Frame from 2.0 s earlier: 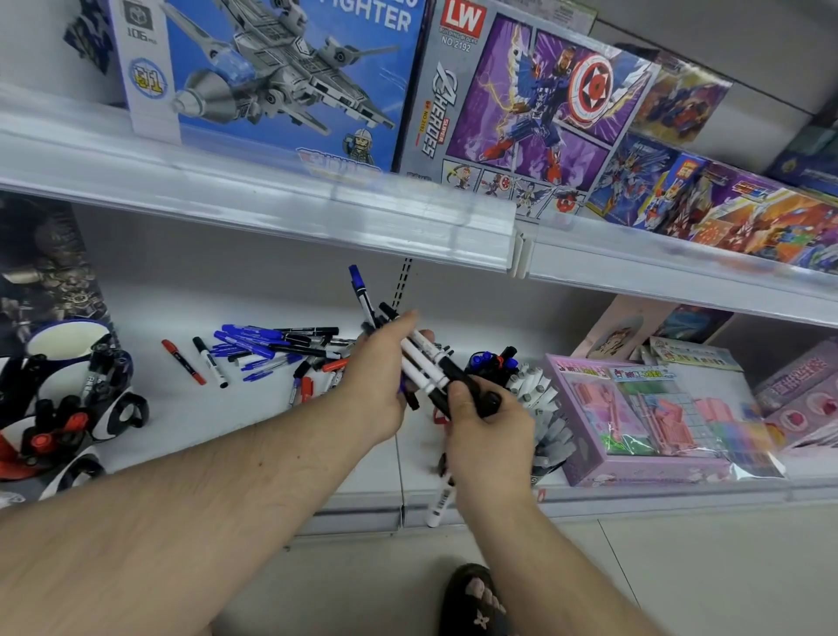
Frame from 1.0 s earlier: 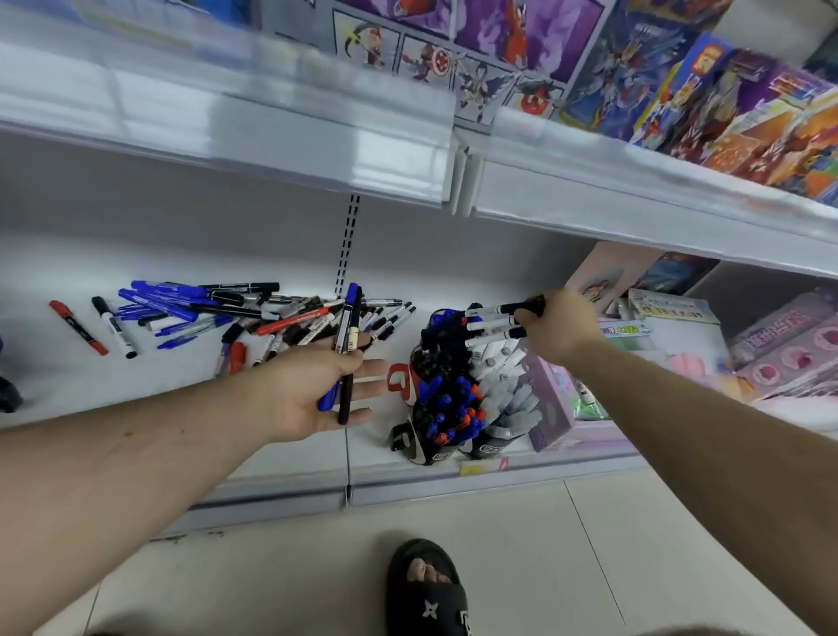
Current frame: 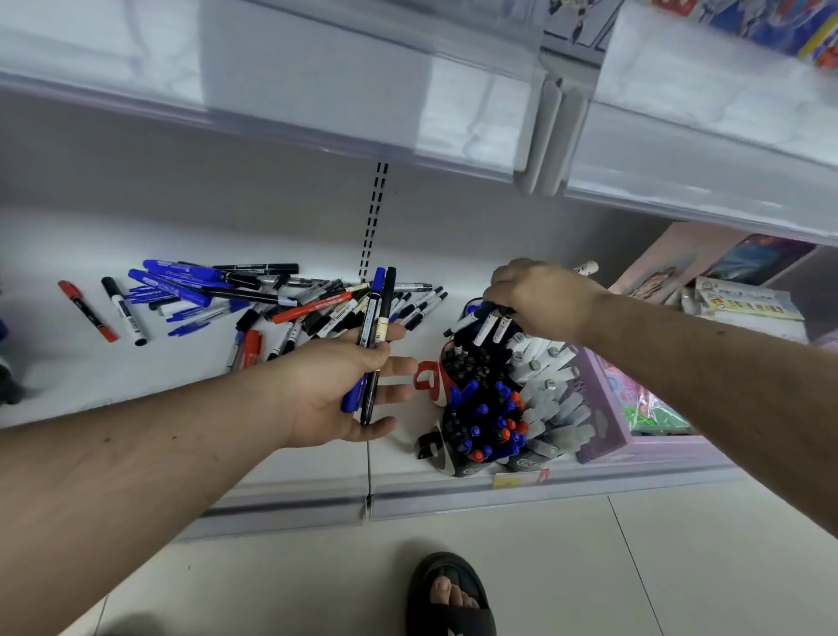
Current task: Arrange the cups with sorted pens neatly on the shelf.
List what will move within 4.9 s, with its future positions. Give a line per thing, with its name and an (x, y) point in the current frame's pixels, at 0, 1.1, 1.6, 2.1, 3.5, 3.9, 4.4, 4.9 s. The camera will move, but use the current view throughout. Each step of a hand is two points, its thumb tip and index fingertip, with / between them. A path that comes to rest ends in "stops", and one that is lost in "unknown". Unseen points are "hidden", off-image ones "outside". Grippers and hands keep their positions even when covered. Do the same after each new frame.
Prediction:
bunch of white pens with black caps: (494, 329) (473, 352) (473, 352) hidden hidden hidden hidden hidden
black and cream pen: (378, 345) (372, 343) (372, 339) (375, 318) (304, 423) (151, 380) outside outside
white whiteboard marker with black cap: (581, 271) hidden hidden hidden hidden (278, 440) (22, 407) outside
left hand: (384, 349)/(407, 339) (381, 349)/(401, 341) (379, 349)/(402, 343) (388, 344)/(412, 354) (250, 463)/(283, 436) (73, 458)/(136, 441) outside outside
right hand: (516, 305)/(498, 309) (472, 314)/(496, 319) (445, 293)/(460, 307) (350, 393)/(376, 356) (465, 391)/(458, 389) (333, 327)/(254, 329) (57, 258)/(15, 293) outside

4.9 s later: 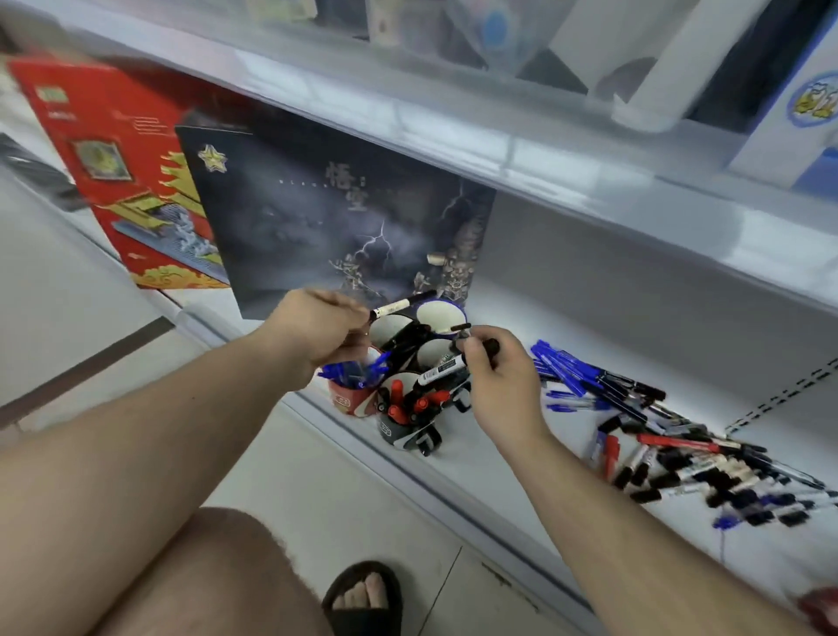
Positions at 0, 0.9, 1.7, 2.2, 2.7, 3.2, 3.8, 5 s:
black and cream pen: (392, 308) (401, 335) hidden hidden hidden hidden hidden hidden
white whiteboard marker with black cap: (452, 366) (451, 341) (452, 361) hidden hidden hidden hidden hidden
bunch of thick blue markers: (563, 366) (563, 366) (563, 366) (548, 357) (556, 359) (554, 376) (564, 427) (601, 400)
left hand: (366, 316)/(363, 313) (382, 327)/(387, 302) (442, 340)/(425, 305) (513, 394)/(510, 376) (534, 456)/(535, 454) (524, 460)/(523, 449) (530, 474)/(531, 462) (528, 439)/(534, 443)
right hand: (468, 339)/(463, 332) (432, 337)/(437, 305) (464, 311)/(457, 316) (538, 376)/(546, 381) (552, 411)/(566, 369) (554, 426)/(554, 366) (593, 460)/(551, 403) (600, 437)/(607, 408)

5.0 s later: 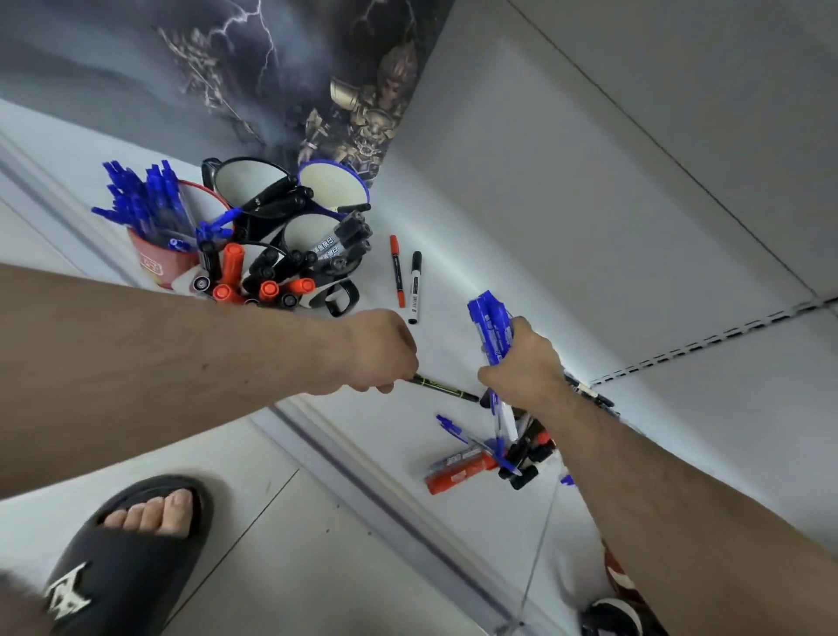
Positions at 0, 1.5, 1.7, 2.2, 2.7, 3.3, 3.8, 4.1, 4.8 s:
bunch of thick blue markers: (495, 334) (612, 528) (583, 539) (613, 603) hidden hidden outside outside outside
all-white marker: (508, 420) (452, 464) (498, 478) (526, 505) (582, 559) (597, 583) (556, 527) (600, 528) (749, 557)
thick black marker: hidden (463, 476) (473, 552) hidden hidden hidden hidden hidden hidden
bunch of blue ballpoint pens: hidden hidden hidden hidden hidden (605, 620) (565, 576) (601, 586) outside
left hand: (405, 364)/(412, 369) (505, 459)/(477, 482) (552, 466)/(541, 508) (569, 501)/(590, 530) (694, 538)/(722, 579) (727, 577)/outside (681, 565)/(697, 590) (718, 585)/(738, 610) outside
right hand: (485, 373)/(502, 344) (536, 494)/(535, 483) (502, 534)/(487, 509) (504, 580)/(518, 488) outside/(805, 598) outside outside outside outside

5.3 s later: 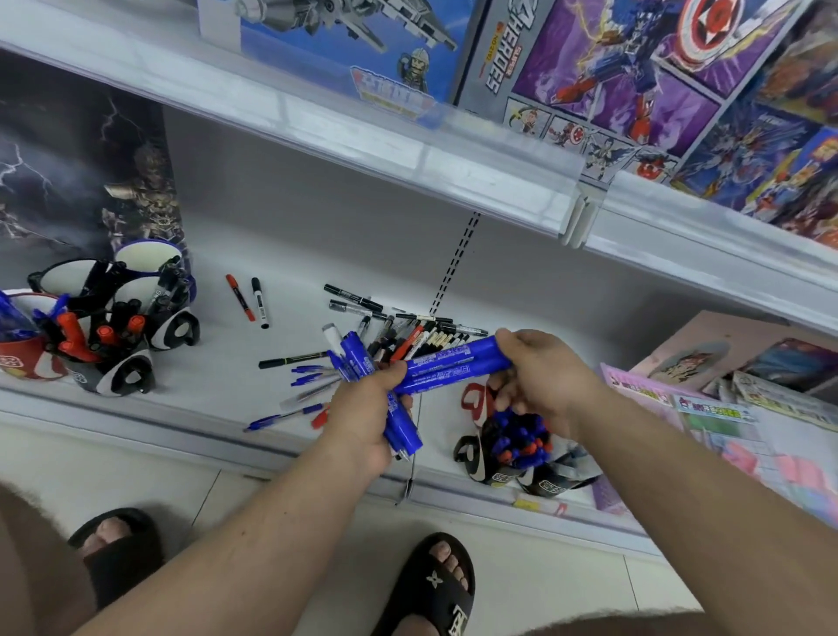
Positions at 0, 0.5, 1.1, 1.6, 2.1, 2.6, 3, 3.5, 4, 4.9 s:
bunch of thick blue markers: (453, 363) (574, 320) (538, 343) stops
thick blue marker: (386, 400) (433, 376) (439, 363) (441, 376) (447, 400) (509, 391) (512, 419) (489, 379) (568, 321) (534, 342)
all-white marker: (335, 342) (407, 311) (420, 309) (426, 323) (429, 338) (407, 368) (417, 363) (393, 369) (448, 350) (427, 359)
bunch of blue ballpoint pens: (347, 370) (408, 334) (418, 328) (423, 348) (427, 361) (425, 384) (433, 385) (420, 387) (472, 370) (446, 375)
left hand: (406, 366)/(404, 370) (458, 352)/(445, 347) (464, 345)/(454, 342) (467, 362)/(458, 356) (470, 400)/(465, 388) (457, 367)/(450, 372) (464, 381)/(458, 381) (442, 372)/(437, 369) (491, 358)/(485, 355) (470, 367)/(465, 364)
right hand: (499, 333)/(486, 356) (608, 301)/(599, 311) (553, 324)/(553, 328) (516, 333)/(538, 334) (439, 349)/(467, 368) (484, 338)/(472, 359) (469, 379)/(455, 408) (524, 353)/(509, 364) (602, 301)/(597, 286) (521, 347)/(532, 357)

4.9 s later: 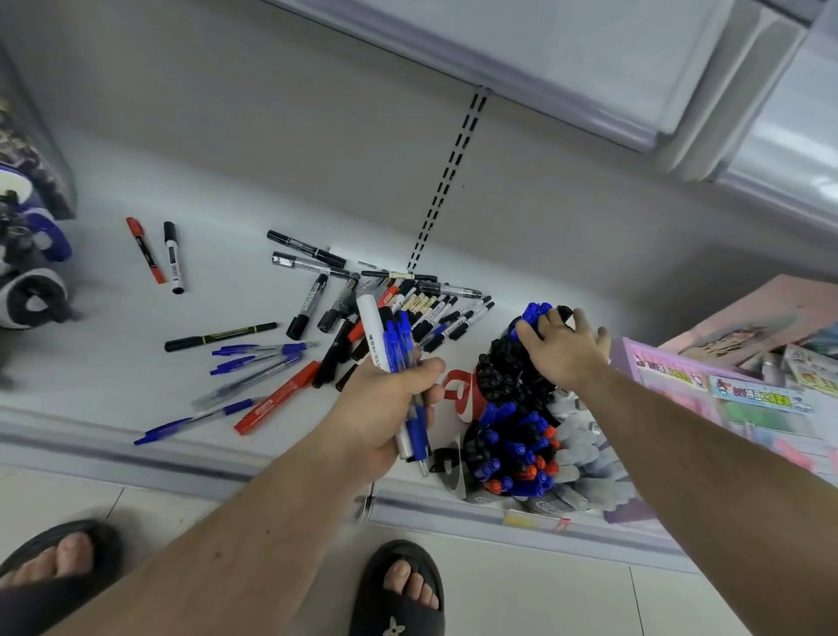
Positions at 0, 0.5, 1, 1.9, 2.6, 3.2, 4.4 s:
all-white marker: (380, 357) (412, 372) (386, 393) (329, 404) (671, 379) (575, 372) hidden
thick black marker: hidden (442, 330) (414, 408) (279, 483) (416, 416) (407, 409) (0, 278)
bunch of blue ballpoint pens: (407, 380) (417, 443) (417, 477) (281, 563) (453, 413) (444, 409) (25, 406)
left hand: (444, 369)/(437, 364) (477, 419)/(469, 416) (468, 456)/(478, 459) (312, 583)/(302, 557) (479, 400)/(469, 392) (458, 404)/(452, 393) (59, 414)/(48, 385)
right hand: (522, 323)/(535, 331) (390, 338)/(417, 348) (479, 353)/(465, 371) (383, 313)/(384, 322) (735, 363)/(721, 343) (572, 373)/(583, 369) outside/(41, 226)

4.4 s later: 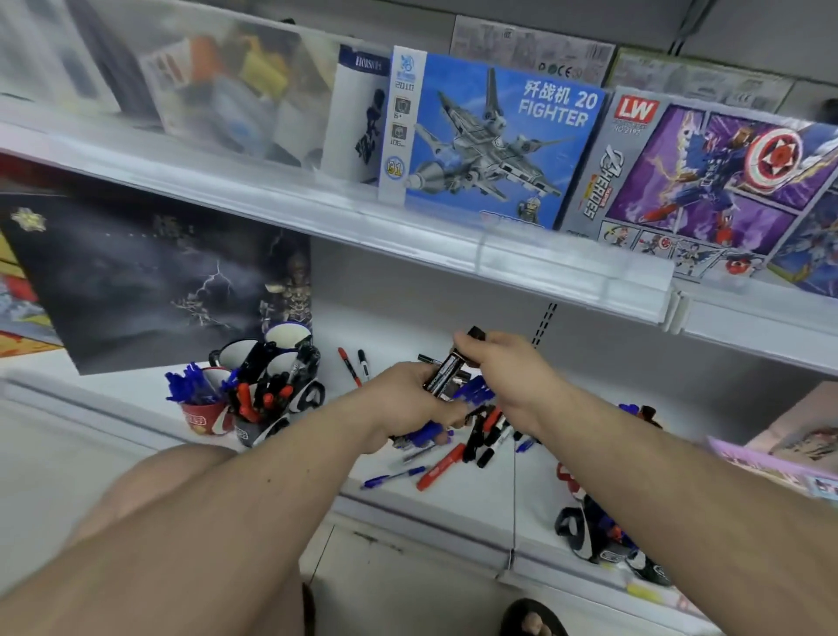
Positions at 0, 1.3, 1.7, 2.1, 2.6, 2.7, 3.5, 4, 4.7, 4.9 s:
thick black marker: (449, 367) (532, 394) (687, 391) (671, 394) (648, 407) (642, 401) hidden hidden hidden hidden
bunch of blue ballpoint pens: (452, 409) (454, 384) (529, 395) (544, 394) (548, 402) (547, 404) (550, 409) (526, 408) (386, 354) (366, 368)
left hand: (462, 412)/(458, 402) (486, 390)/(477, 392) (551, 395)/(552, 404) (565, 398)/(564, 401) (568, 402)/(570, 408) (568, 404)/(569, 409) (570, 408)/(572, 415) (546, 400)/(546, 420) (381, 318)/(385, 347) (352, 326)/(352, 359)
right hand: (452, 333)/(454, 352) (555, 382)/(552, 386) (715, 375)/(705, 375) (696, 384)/(693, 375) (664, 398)/(658, 389) (650, 398)/(643, 385) (612, 413)/(625, 417) (513, 374)/(527, 398) (418, 376)/(410, 373) (402, 379)/(396, 377)

